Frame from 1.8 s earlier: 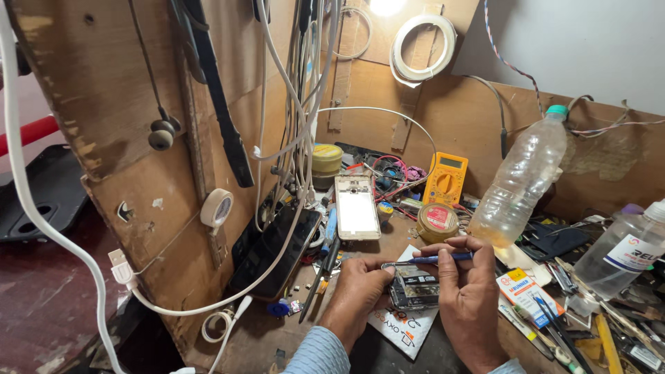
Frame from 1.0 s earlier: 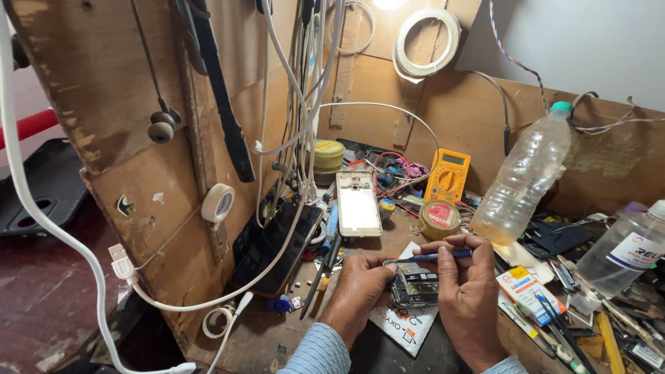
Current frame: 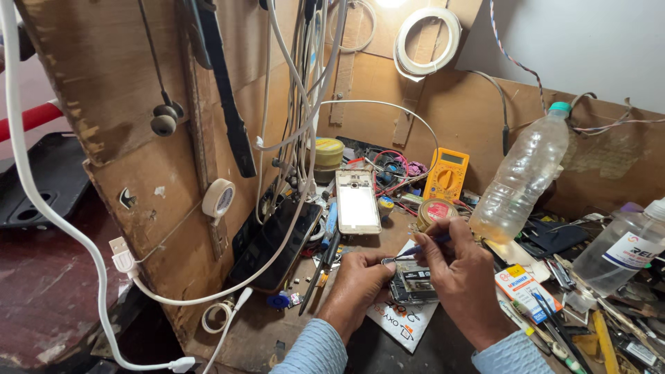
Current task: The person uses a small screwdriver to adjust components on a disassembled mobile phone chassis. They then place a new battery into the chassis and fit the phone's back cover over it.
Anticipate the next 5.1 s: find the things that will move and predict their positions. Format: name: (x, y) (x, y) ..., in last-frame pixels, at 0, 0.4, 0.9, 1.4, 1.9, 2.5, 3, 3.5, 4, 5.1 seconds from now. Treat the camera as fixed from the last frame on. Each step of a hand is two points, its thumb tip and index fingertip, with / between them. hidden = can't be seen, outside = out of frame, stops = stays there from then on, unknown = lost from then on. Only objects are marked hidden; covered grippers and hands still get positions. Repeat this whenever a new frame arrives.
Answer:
small blue screwdriver: (422, 247) (420, 240) (419, 232) (418, 229) stops
right hand: (418, 237)/(427, 234) (416, 236)/(425, 221) (409, 232)/(421, 221) (402, 232)/(419, 217) (403, 229)/(426, 212) (401, 234)/(418, 215) (395, 226)/(419, 208) (397, 234)/(411, 214) (397, 231)/(418, 211) (398, 226)/(424, 210)

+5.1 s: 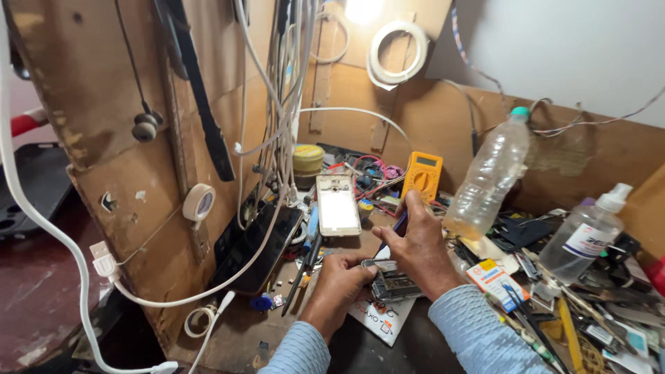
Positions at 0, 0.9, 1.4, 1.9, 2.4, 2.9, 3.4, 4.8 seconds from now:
small blue screwdriver: (396, 228) (484, 321) (475, 327) (471, 321) (481, 328) stops
disassembled phone chassis: (394, 282) (383, 247) (381, 280) (381, 285) (380, 284) (373, 265) (377, 273) (380, 274)
orange, white and blue phone battery: (498, 285) (498, 285) (498, 285) (498, 285) (491, 276) (500, 265) (492, 250) (383, 272)
left hand: (375, 269)/(381, 261) (372, 277)/(378, 254) (376, 301)/(380, 282) (381, 302)/(355, 281) (359, 278)/(351, 268) (363, 265)/(363, 256) (364, 269)/(358, 260) (368, 255)/(376, 262)
right hand: (377, 228)/(401, 212) (469, 319)/(474, 318) (466, 329)/(473, 328) (465, 323)/(472, 321) (475, 281)/(509, 269) (502, 263)/(505, 264) (498, 252)/(500, 247) (394, 274)/(402, 255)

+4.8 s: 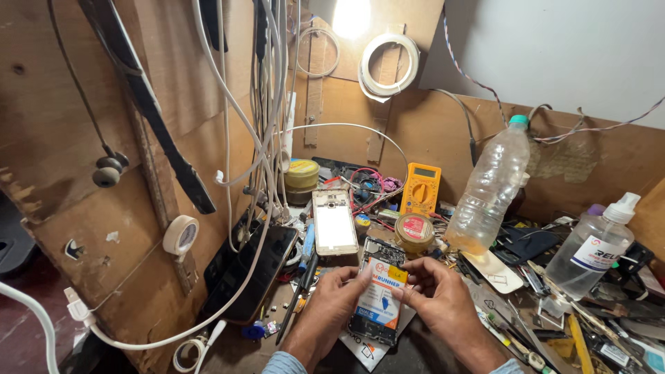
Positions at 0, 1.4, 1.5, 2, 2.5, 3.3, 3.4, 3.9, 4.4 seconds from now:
left hand: (366, 272)/(375, 278) (374, 280)/(374, 256) (375, 279)/(373, 253) (376, 278)/(365, 248) (378, 281)/(384, 260) stops
right hand: (394, 291)/(401, 271) (401, 291)/(404, 267) (400, 288)/(404, 267) (399, 290)/(397, 267) (391, 295)/(389, 271) (406, 292)/(400, 269) (405, 293)/(398, 268) (400, 297)/(392, 274) (407, 290)/(400, 264)

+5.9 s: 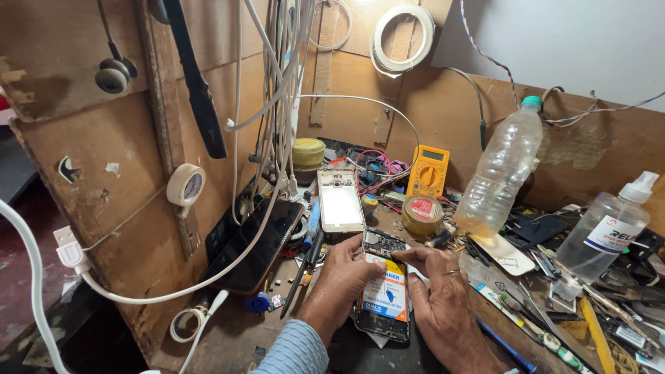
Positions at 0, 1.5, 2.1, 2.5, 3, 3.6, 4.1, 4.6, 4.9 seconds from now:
left hand: (383, 268)/(387, 248) (380, 271)/(386, 249) (379, 264)/(384, 251) (380, 266)/(383, 251) (382, 270)/(386, 251) (384, 255)/(380, 255) (387, 258)/(379, 257) (377, 250)/(373, 250) (380, 249)/(377, 246)
right hand: (412, 276)/(405, 256) (411, 286)/(401, 260) (427, 262)/(433, 248) (401, 250)/(415, 239) (400, 256)/(417, 244) (408, 255)/(417, 244) (404, 257)/(417, 243) (400, 250)/(404, 251) (396, 248)/(399, 252)

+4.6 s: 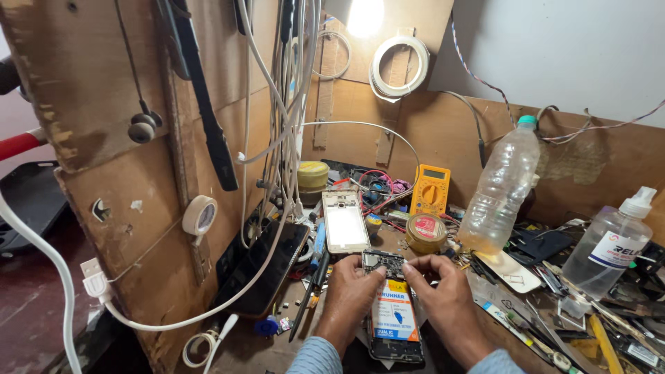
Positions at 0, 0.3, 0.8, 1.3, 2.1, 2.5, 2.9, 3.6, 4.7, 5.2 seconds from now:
left hand: (383, 270)/(379, 270) (386, 269)/(383, 266) (387, 270)/(384, 266) (387, 272)/(385, 269) (394, 279)/(390, 271) (393, 279)/(387, 272) (392, 282)/(388, 275) (391, 279)/(390, 274) (395, 278)/(391, 276) (384, 274)/(389, 278)
right hand: (405, 269)/(410, 270) (402, 267)/(405, 271) (403, 269)/(410, 273) (401, 270)/(409, 273) (402, 275)/(416, 256) (408, 273)/(414, 262) (402, 276)/(412, 260) (406, 277)/(416, 263) (404, 279)/(417, 264) (416, 271)/(423, 260)

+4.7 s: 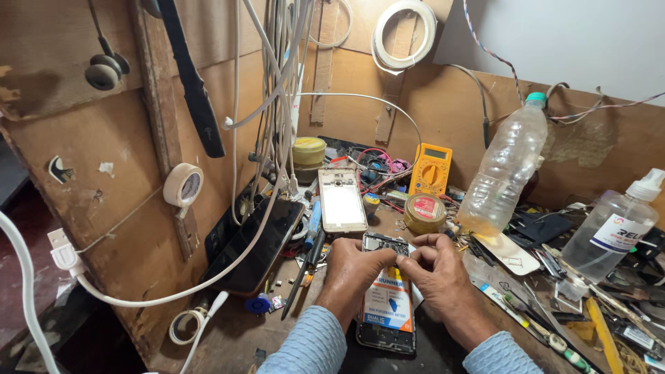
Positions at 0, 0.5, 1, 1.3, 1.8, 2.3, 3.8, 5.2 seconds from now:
disassembled phone chassis: (387, 293) (386, 288) (390, 288) (390, 293) (388, 285) (392, 287) (387, 258) (388, 260)
orange, white and blue phone battery: (388, 297) (388, 292) (393, 291) (391, 295) (388, 292) (390, 287) (382, 246) (385, 247)
left hand: (391, 258)/(387, 256) (379, 254)/(384, 259) (382, 255)/(387, 257) (382, 257)/(382, 257) (386, 249)/(386, 247) (394, 234)/(393, 241) (390, 248)/(375, 239) (393, 252)/(385, 236)
right hand: (400, 260)/(414, 245) (412, 253)/(419, 241) (412, 279)/(409, 255) (406, 284)/(403, 261) (435, 238)/(437, 234) (442, 248)/(428, 252) (414, 315)/(407, 277) (409, 276)/(415, 280)

